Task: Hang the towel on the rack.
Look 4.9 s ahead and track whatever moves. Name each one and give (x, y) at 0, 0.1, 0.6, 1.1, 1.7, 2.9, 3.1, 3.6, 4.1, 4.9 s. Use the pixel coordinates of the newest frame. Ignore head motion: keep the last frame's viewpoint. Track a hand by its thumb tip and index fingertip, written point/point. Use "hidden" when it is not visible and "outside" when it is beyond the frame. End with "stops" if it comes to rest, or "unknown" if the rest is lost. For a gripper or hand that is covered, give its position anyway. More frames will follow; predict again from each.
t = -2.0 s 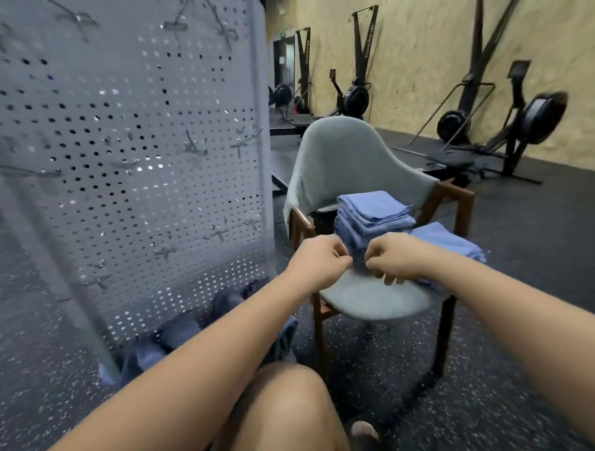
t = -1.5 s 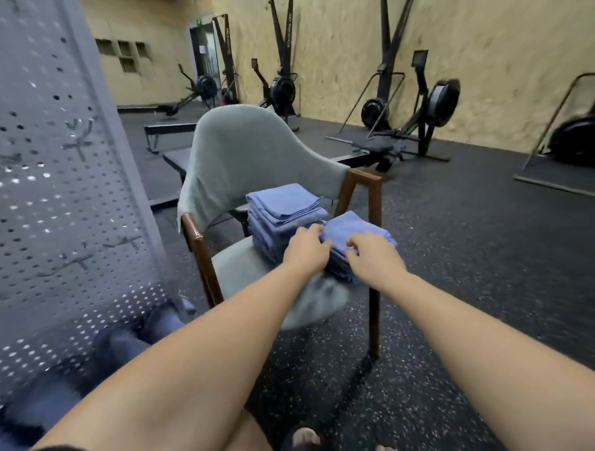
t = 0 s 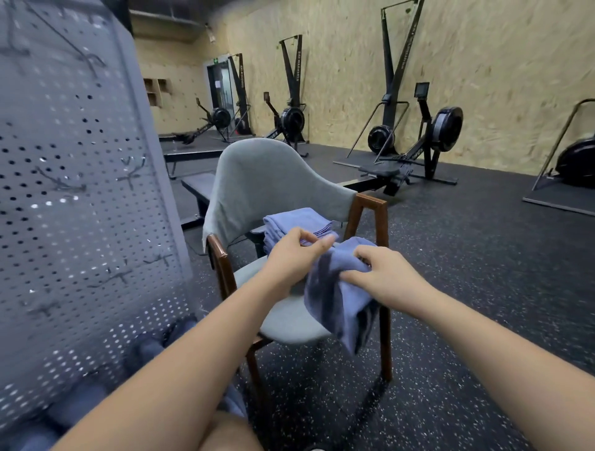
blue towel: (340, 293) (329, 293) (224, 303) (170, 306) (153, 306) (157, 297) stops
blue towel: hidden hidden (352, 262) (352, 262) (352, 262) (357, 254) (352, 253) (359, 259) (365, 260) (380, 303)
left hand: (335, 233)/(320, 246) (319, 238)/(306, 258) (196, 253)/(189, 266) (146, 253)/(145, 237) (134, 258)/(140, 255) (334, 292)/(337, 293) (336, 286)/(342, 289) (335, 258)/(326, 260) (353, 255)/(341, 264) (357, 266)/(354, 267)
right hand: (345, 273)/(367, 276) (333, 272)/(347, 275) (220, 267)/(227, 269) (167, 271)/(171, 262) (152, 274)/(139, 272) (363, 280)/(361, 269) (376, 268)/(370, 266) (383, 283)/(376, 281) (373, 269)/(374, 278) (372, 286)/(376, 284)

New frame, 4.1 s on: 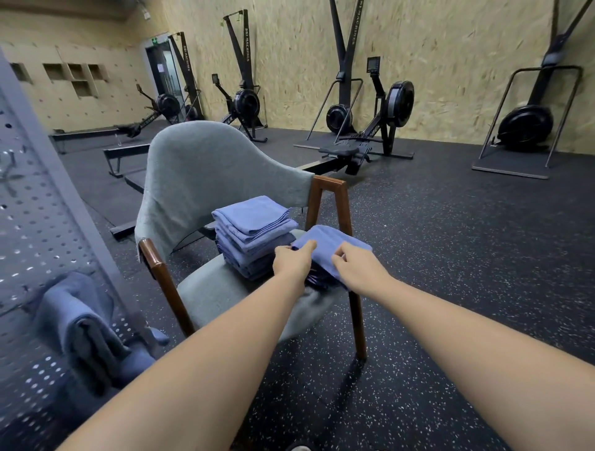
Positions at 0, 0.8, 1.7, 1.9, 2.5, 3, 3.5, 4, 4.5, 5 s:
blue towel: (328, 247) (347, 294) (19, 399) outside outside outside stops
blue towel: hidden hidden (312, 257) (312, 257) (312, 257) (312, 257) (312, 257) (327, 249) (330, 258) (207, 308)
left hand: (315, 243)/(305, 254) (318, 257)/(315, 259) outside/(3, 313) outside outside (135, 253)/(139, 257) (292, 258)/(296, 263) (302, 250)/(291, 246) (326, 253)/(325, 248) (196, 246)/(193, 248)
right hand: (338, 256)/(339, 266) (337, 276)/(341, 274) (1, 337)/(22, 319) outside outside (191, 260)/(189, 271) (328, 269)/(327, 264) (336, 274)/(333, 273) (325, 227)/(329, 245) (217, 262)/(240, 260)

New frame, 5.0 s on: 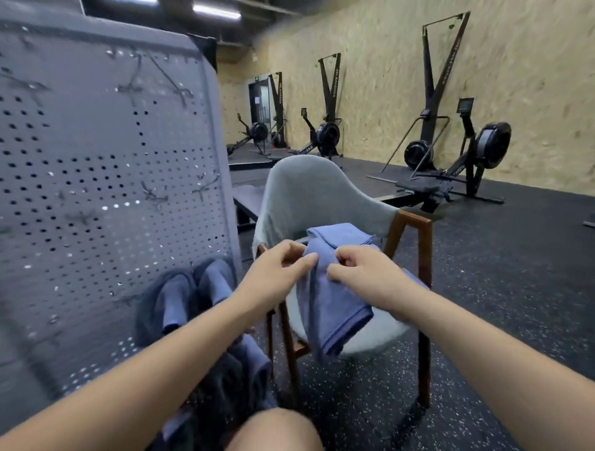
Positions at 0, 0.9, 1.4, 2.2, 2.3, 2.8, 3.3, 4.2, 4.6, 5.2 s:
blue towel: (333, 299) (64, 435) (88, 367) (75, 368) (56, 375) (81, 363) (101, 357) stops
blue towel: hidden (373, 304) (373, 304) (373, 304) (373, 304) (373, 304) (373, 304) (403, 287) (405, 288) (358, 295)
left hand: (315, 255)/(311, 256) (81, 355)/(76, 340) (101, 305)/(96, 296) (86, 311)/(107, 286) (84, 310)/(108, 280) (85, 307)/(96, 290) (182, 274)/(185, 272) (376, 280)/(374, 277) (380, 284)/(375, 285) (367, 284)/(363, 281)
right hand: (329, 270)/(350, 271) (100, 359)/(112, 354) (119, 313)/(124, 314) (94, 316)/(116, 324) (95, 315)/(113, 322) (95, 335)/(110, 330) (201, 297)/(197, 299) (415, 309)/(408, 312) (416, 309)/(414, 314) (358, 273)/(366, 277)

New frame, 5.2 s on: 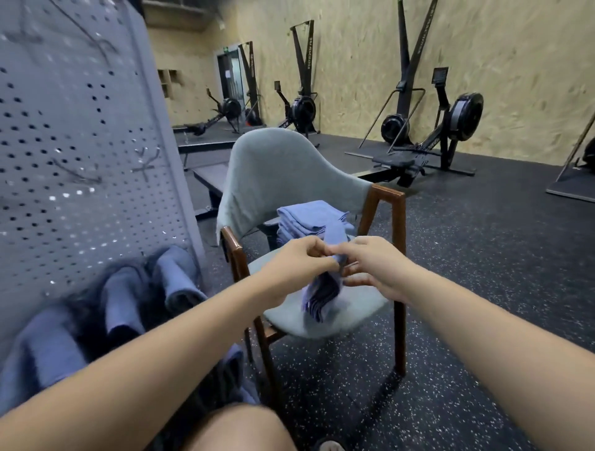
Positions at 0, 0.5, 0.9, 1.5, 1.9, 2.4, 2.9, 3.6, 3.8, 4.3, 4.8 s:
blue towel: (325, 277) (62, 380) outside outside outside outside stops
blue towel: (309, 214) (309, 214) (309, 214) (309, 214) (309, 214) (309, 214) (309, 214) (317, 217) (322, 213) (337, 266) (245, 262)
left hand: (336, 264)/(333, 261) (131, 254)/(120, 285) outside outside outside (102, 278)/(94, 284) (285, 216)/(287, 217) (300, 216)/(291, 209) (312, 208)/(310, 200) (346, 253)/(342, 239) (204, 198)/(207, 224)
right hand: (327, 252)/(336, 257) (165, 290)/(172, 292) outside/(10, 420) outside outside (132, 292)/(128, 294) (320, 256)/(313, 262) (342, 241)/(336, 247) (339, 215)/(341, 225) (341, 228)/(339, 232) (242, 204)/(249, 214)

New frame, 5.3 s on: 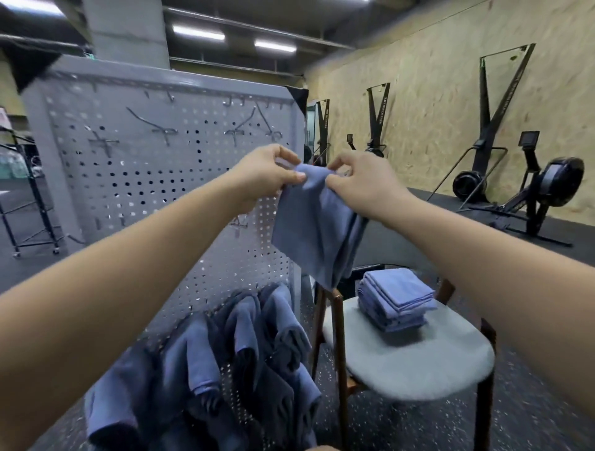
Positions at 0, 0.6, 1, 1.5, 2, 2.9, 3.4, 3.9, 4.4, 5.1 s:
blue towel: (318, 223) (292, 254) (304, 250) stops
blue towel: (398, 287) (398, 287) (398, 287) (398, 287) (402, 289) (422, 299) (348, 266) (248, 228) (237, 251) (237, 251)
left hand: (304, 178)/(297, 165) (283, 201)/(285, 202) (374, 206)/(378, 211) (400, 274)/(401, 276) (382, 278)/(378, 277) (419, 258)/(419, 247) (330, 213)/(326, 224) (232, 183)/(227, 185) (236, 195)/(250, 194) (392, 263)/(400, 267)
right hand: (331, 176)/(328, 173) (298, 222)/(291, 204) (377, 239)/(375, 242) (439, 311)/(433, 310) (451, 314)/(445, 314) (447, 277)/(445, 273) (369, 220)/(362, 219) (263, 182)/(263, 175) (262, 211)/(255, 212) (427, 287)/(418, 292)

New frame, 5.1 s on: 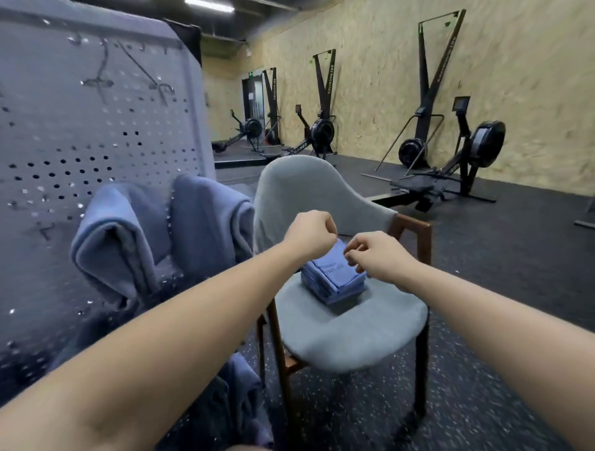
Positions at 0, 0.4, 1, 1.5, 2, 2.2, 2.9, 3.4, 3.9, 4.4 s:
blue towel: (335, 266) (341, 263) (351, 264) (366, 267) (208, 307) (37, 331) outside outside outside hidden
left hand: (324, 235)/(332, 237) (323, 251)/(319, 243) (346, 252)/(346, 248) (342, 245)/(335, 235) (179, 227)/(190, 237) (21, 230)/(45, 236) outside outside (273, 215)/(279, 217) (325, 255)/(333, 256)
right hand: (358, 256)/(350, 262) (368, 282)/(364, 285) (362, 245)/(363, 258) (368, 251)/(374, 253) (227, 235)/(225, 235) (46, 240)/(62, 223) outside outside (282, 193)/(280, 216) (372, 267)/(368, 275)

